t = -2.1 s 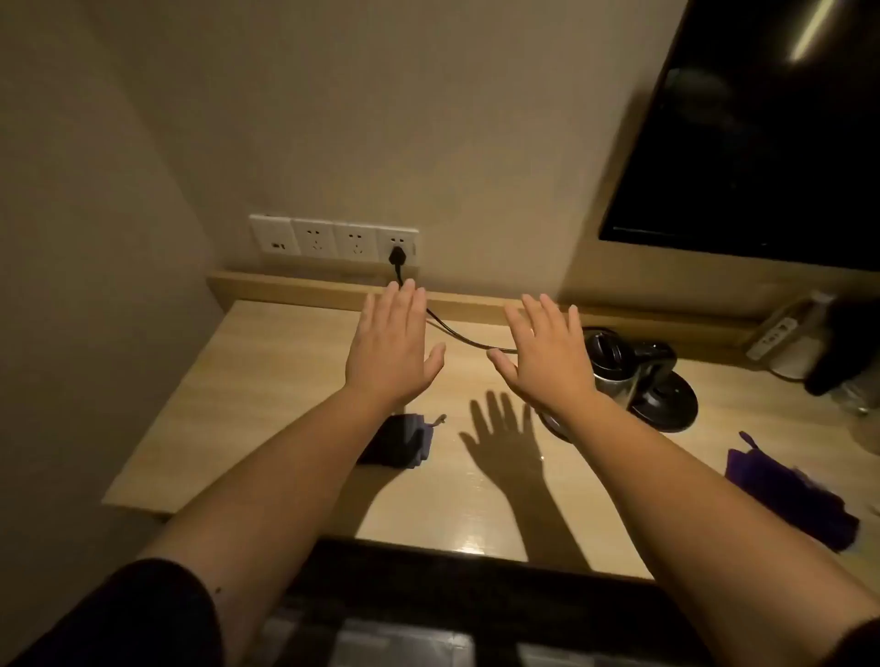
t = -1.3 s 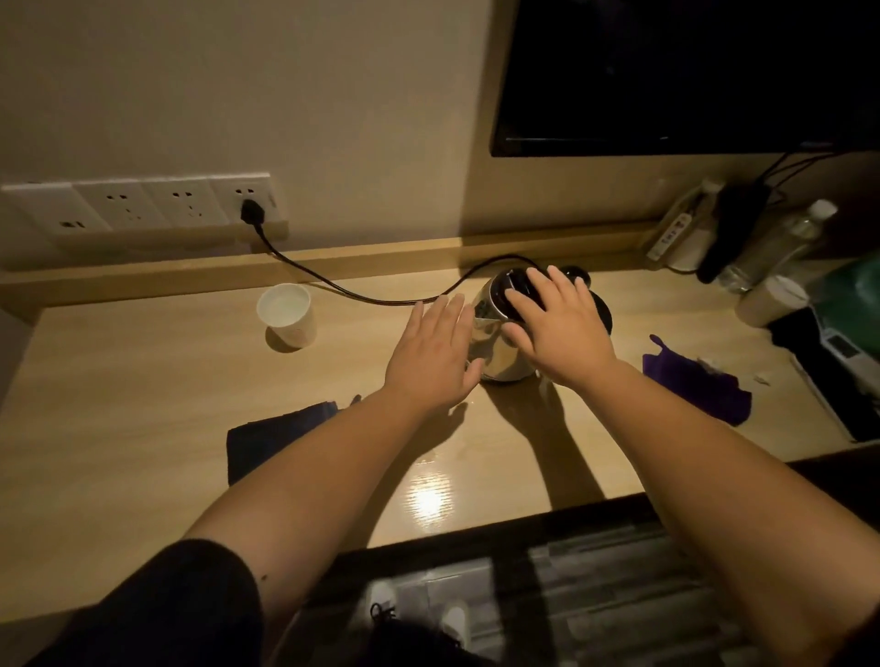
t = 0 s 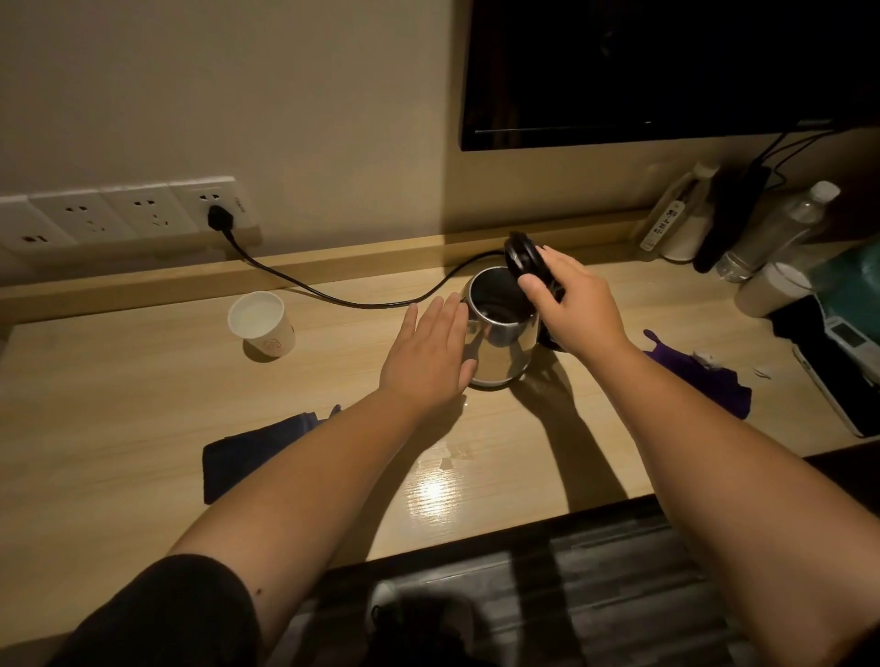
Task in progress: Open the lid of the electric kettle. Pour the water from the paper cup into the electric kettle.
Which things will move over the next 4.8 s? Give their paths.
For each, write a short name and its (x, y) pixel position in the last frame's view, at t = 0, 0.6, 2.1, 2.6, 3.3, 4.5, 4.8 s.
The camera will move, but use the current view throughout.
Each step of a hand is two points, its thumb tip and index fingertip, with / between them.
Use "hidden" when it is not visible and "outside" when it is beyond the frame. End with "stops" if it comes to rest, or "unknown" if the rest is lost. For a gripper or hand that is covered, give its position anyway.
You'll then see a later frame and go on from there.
white paper cup: (261, 323) (261, 323) (261, 323) (265, 321) (305, 334) (422, 288) (434, 267)
left hand: (475, 354)/(464, 300) (474, 355)/(463, 299) (270, 358)/(219, 314) (287, 339)/(247, 311) (324, 362)/(287, 314) (438, 321)/(405, 263) (443, 300)/(420, 243)
right hand: (525, 276)/(530, 247) (587, 249)/(562, 263) (291, 348)/(305, 315) (318, 352)/(330, 327) (380, 401)/(395, 364) (521, 429)/(537, 396) (523, 428)/(537, 395)

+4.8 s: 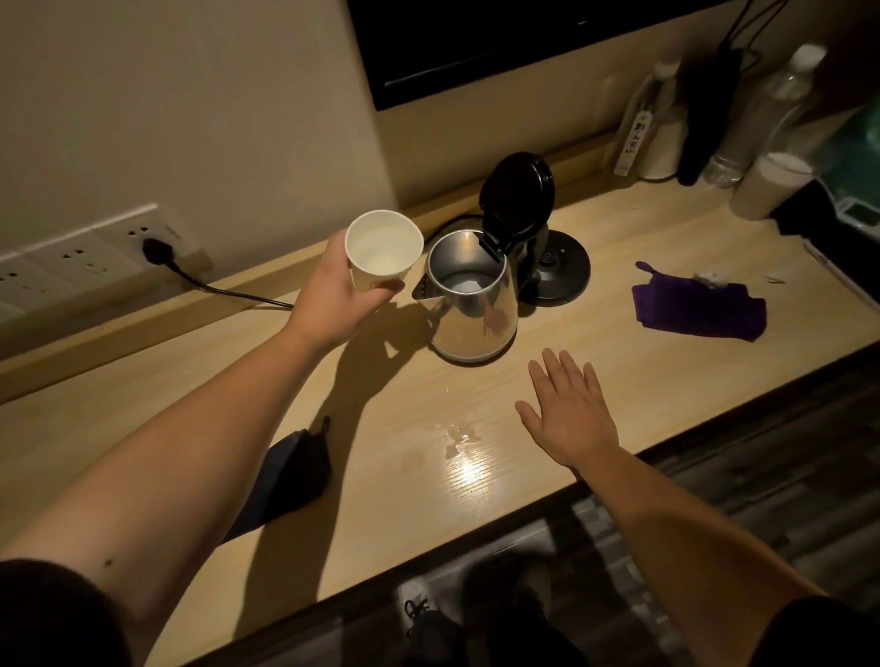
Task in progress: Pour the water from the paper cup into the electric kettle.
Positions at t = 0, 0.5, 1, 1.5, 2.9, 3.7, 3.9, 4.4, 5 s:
white paper cup: (382, 249) (398, 241) (409, 240) (413, 238) (413, 240) (413, 241) (414, 241) stops
left hand: (400, 282)/(361, 226) (405, 276)/(381, 212) (411, 276)/(397, 212) (411, 272)/(402, 207) (407, 276)/(401, 215) (406, 278)/(401, 216) (406, 278)/(401, 215) (408, 273)/(404, 212) (409, 272)/(409, 210)

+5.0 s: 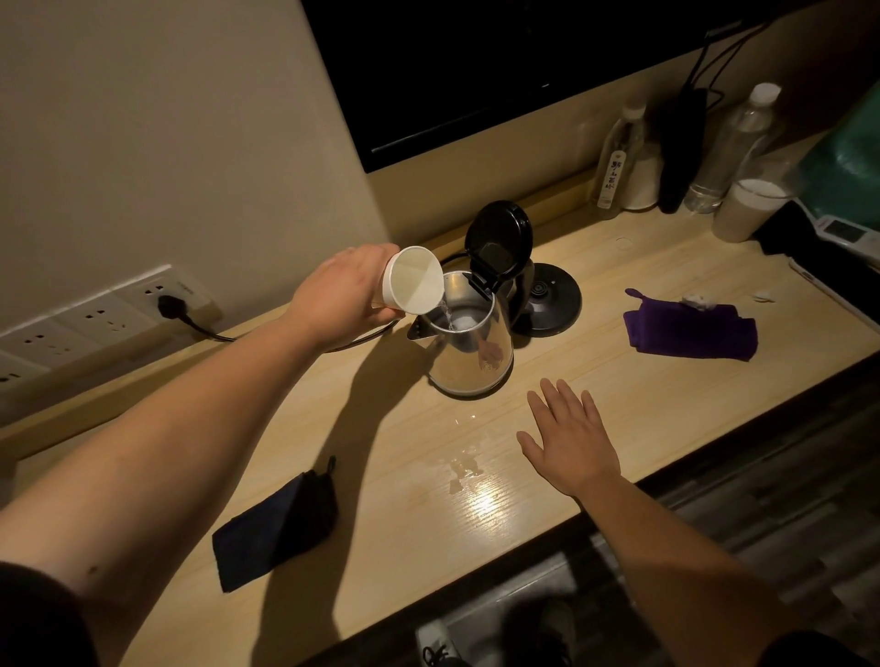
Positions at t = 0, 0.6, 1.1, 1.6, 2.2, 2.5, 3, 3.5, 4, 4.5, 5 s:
white paper cup: (410, 281) (410, 277) (412, 276) (411, 277) (413, 276) (416, 277) (421, 278) (427, 278) (425, 266) (349, 358) (267, 443)
left hand: (404, 314)/(401, 258) (402, 312)/(399, 254) (399, 308)/(400, 254) (395, 308)/(400, 252) (396, 308)/(403, 245) (395, 309)/(406, 245) (394, 306)/(413, 242) (396, 297)/(422, 240) (400, 290)/(416, 231) (373, 381)/(328, 333) (297, 469)/(235, 418)
right hand: (521, 428)/(532, 388) (522, 428)/(533, 388) (523, 428)/(532, 388) (525, 426)/(533, 388) (522, 424)/(533, 392) (522, 427)/(533, 391) (522, 428)/(533, 391) (524, 428)/(533, 389) (523, 428)/(532, 388) (497, 406)/(489, 392) (291, 421)/(273, 394)

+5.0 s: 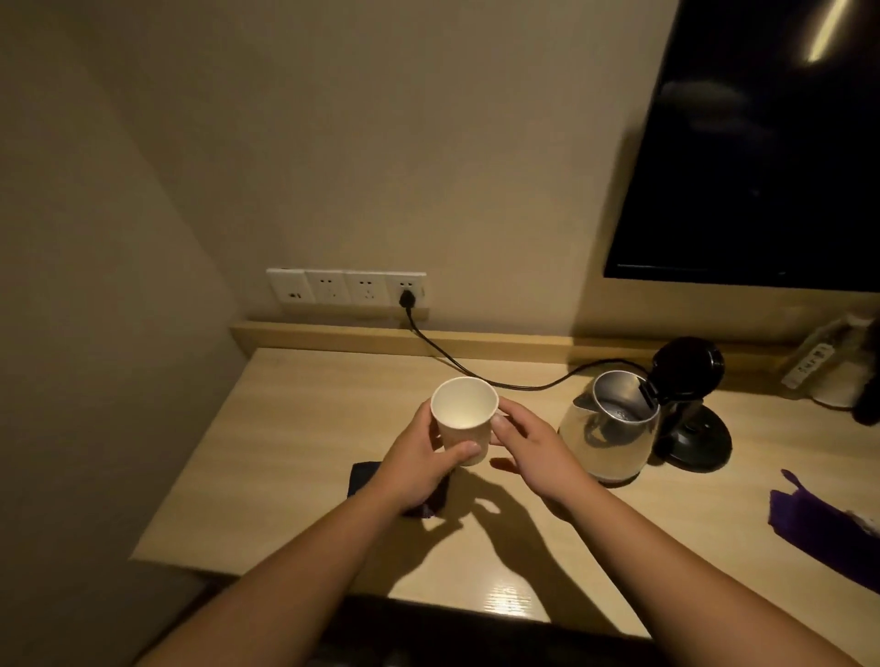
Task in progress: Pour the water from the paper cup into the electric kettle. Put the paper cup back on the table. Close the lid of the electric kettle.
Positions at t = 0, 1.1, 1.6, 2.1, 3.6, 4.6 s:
white paper cup: (465, 418) (426, 354) stops
left hand: (481, 445)/(454, 391) (419, 367)/(417, 342) (420, 368)/(414, 338) (406, 380)/(403, 352) (611, 421)/(597, 381) (594, 433)/(587, 385)
right hand: (492, 412)/(483, 390) (427, 365)/(434, 347) (427, 364)/(436, 344) (451, 388)/(465, 373) (726, 363)/(728, 354) (605, 406)/(609, 378)

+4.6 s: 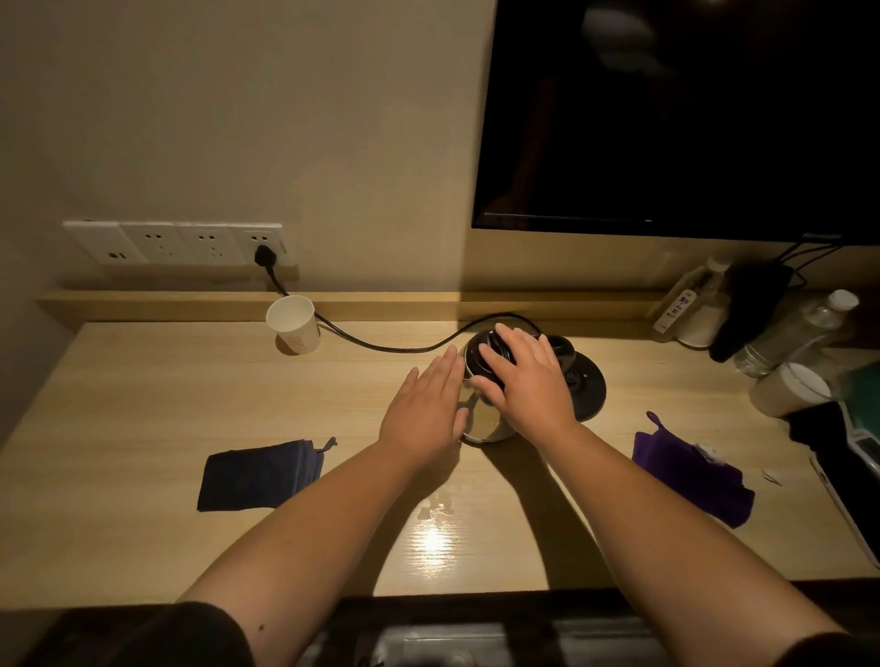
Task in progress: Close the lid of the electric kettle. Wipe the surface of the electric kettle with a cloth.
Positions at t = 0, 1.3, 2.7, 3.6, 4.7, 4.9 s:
steel electric kettle with black lid: (488, 386) (483, 388) (470, 393) (470, 393) (482, 387) (467, 395)
dark blue cloth: (259, 476) (259, 476) (265, 475) (268, 484) (358, 393) (357, 397)
left hand: (466, 402)/(460, 351) (459, 403)/(456, 353) (271, 483)/(276, 441) (254, 488)/(256, 472) (347, 399)/(345, 397) (344, 406)/(342, 405)
right hand: (475, 373)/(483, 341) (476, 377)/(482, 349) (286, 487)/(304, 466) (298, 492)/(318, 471) (506, 321)/(540, 327) (460, 324)/(488, 308)

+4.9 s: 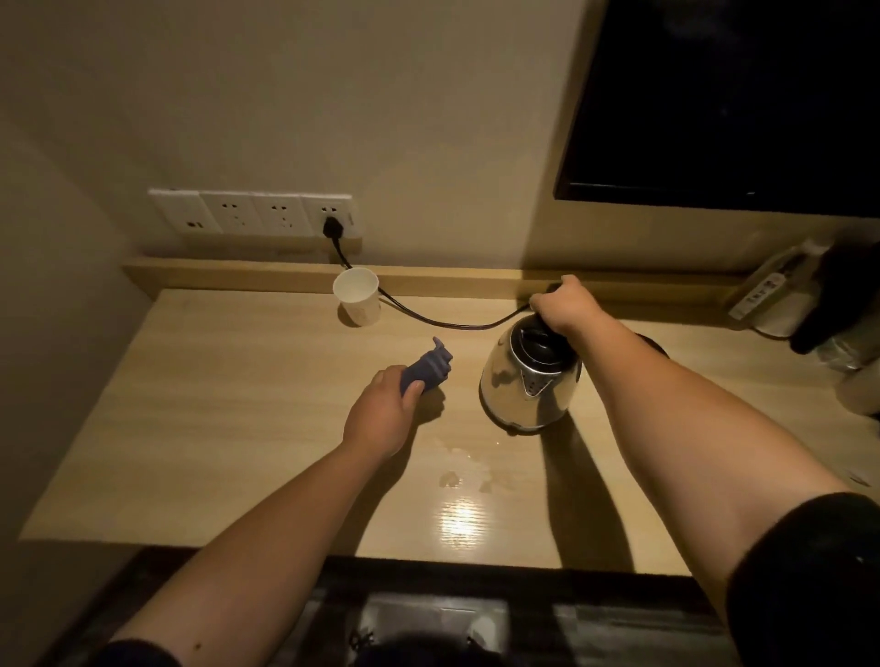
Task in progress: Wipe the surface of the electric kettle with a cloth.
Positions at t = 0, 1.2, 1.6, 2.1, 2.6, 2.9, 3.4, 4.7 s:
steel electric kettle with black lid: (531, 373) (515, 378) (498, 386) (495, 385) (485, 388) (486, 387) (482, 385) (479, 389)
dark blue cloth: (425, 369) (419, 367) (459, 341) (472, 344) (455, 340) (457, 345) (444, 350) (419, 372)
left hand: (415, 376)/(410, 375) (413, 375)/(408, 353) (452, 352)/(444, 326) (473, 350)/(474, 320) (448, 339)/(455, 332) (446, 342)/(456, 334) (435, 348)/(446, 337) (411, 358)/(416, 344)
right hand: (533, 299)/(559, 284) (501, 313)/(507, 277) (511, 316)/(518, 312) (493, 308)/(502, 311) (489, 307)/(500, 304) (486, 308)/(497, 306) (488, 311)/(497, 320) (500, 319)/(512, 324)

